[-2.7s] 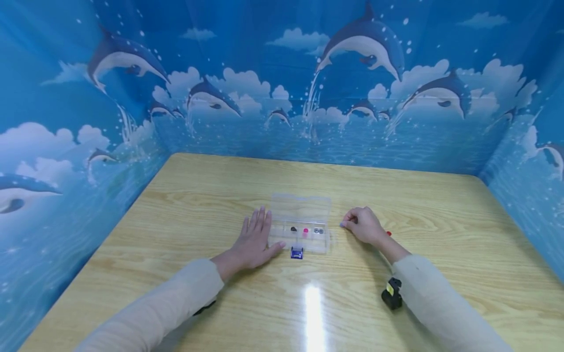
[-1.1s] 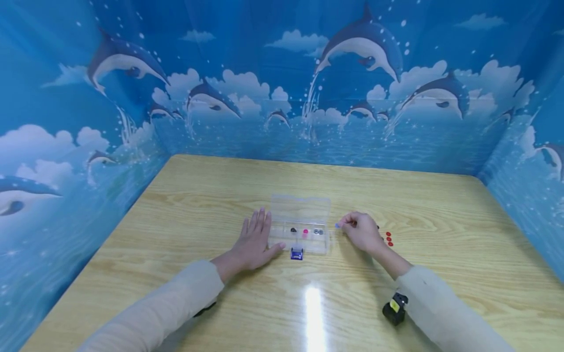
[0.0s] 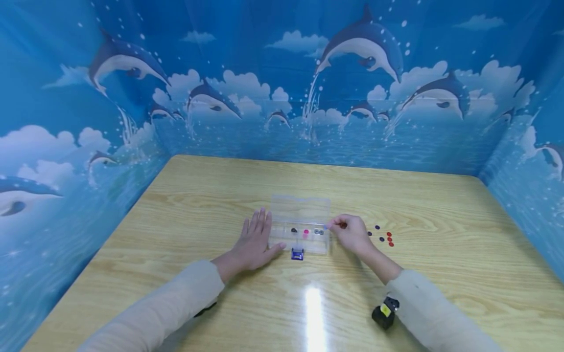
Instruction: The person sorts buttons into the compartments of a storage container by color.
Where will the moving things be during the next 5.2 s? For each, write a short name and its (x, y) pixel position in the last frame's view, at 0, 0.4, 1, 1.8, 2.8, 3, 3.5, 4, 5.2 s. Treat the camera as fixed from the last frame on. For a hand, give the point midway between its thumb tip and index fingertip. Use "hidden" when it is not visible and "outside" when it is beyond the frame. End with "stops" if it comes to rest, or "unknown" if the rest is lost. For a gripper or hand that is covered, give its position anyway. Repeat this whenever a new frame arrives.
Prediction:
light blue button: (327, 226) (321, 225) (312, 222) (298, 223) (284, 222) (282, 223) (279, 227) (276, 232) (276, 232)
right hand: (329, 227) (323, 226) (314, 223) (300, 223) (284, 222) (282, 224) (278, 227) (279, 225) (293, 234)

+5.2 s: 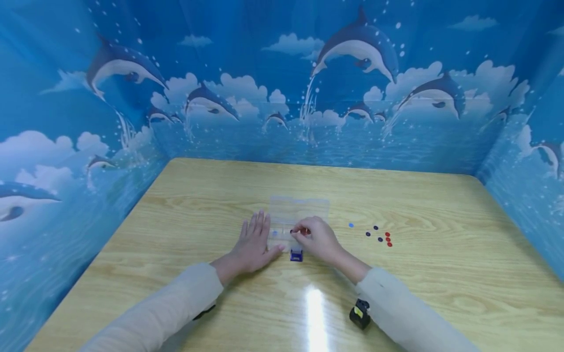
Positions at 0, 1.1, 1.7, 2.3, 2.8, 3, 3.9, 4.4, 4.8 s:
right hand: (292, 234) (312, 237) (324, 233) (334, 229) (341, 227) (343, 227) (348, 224) stops

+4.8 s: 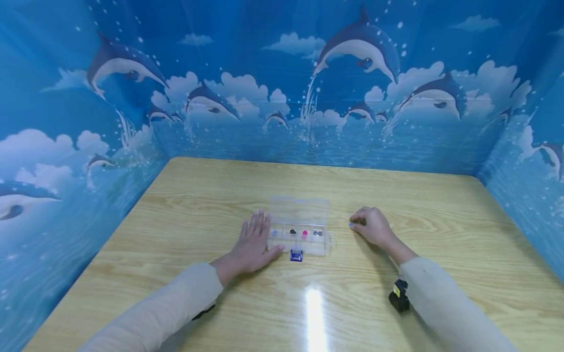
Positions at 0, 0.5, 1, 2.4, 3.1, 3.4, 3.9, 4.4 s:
light blue button: (351, 225) (351, 225) (351, 225) (349, 225) (345, 226) (344, 226) (342, 225) (339, 224)

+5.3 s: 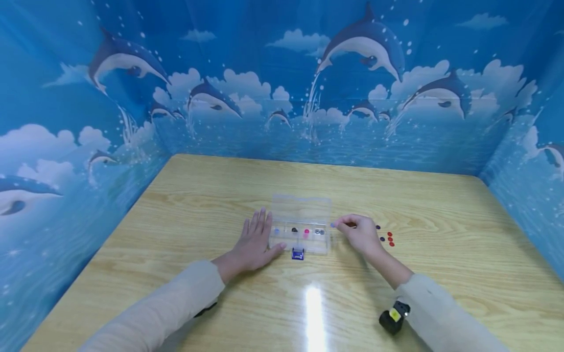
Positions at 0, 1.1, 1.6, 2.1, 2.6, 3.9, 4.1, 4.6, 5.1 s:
light blue button: (332, 224) (307, 224) (297, 221) (290, 221) (284, 225) (281, 233) stops
right hand: (335, 225) (309, 224) (299, 220) (291, 220) (284, 224) (279, 225) (282, 223) (293, 226) (296, 229)

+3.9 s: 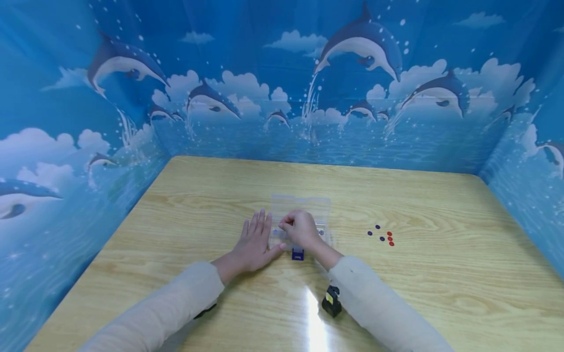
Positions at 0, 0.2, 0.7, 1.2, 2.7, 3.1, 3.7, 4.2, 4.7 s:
right hand: (279, 226) (282, 224) (292, 226) (296, 230) (341, 233) (351, 233) (362, 233) (365, 233) (369, 233)

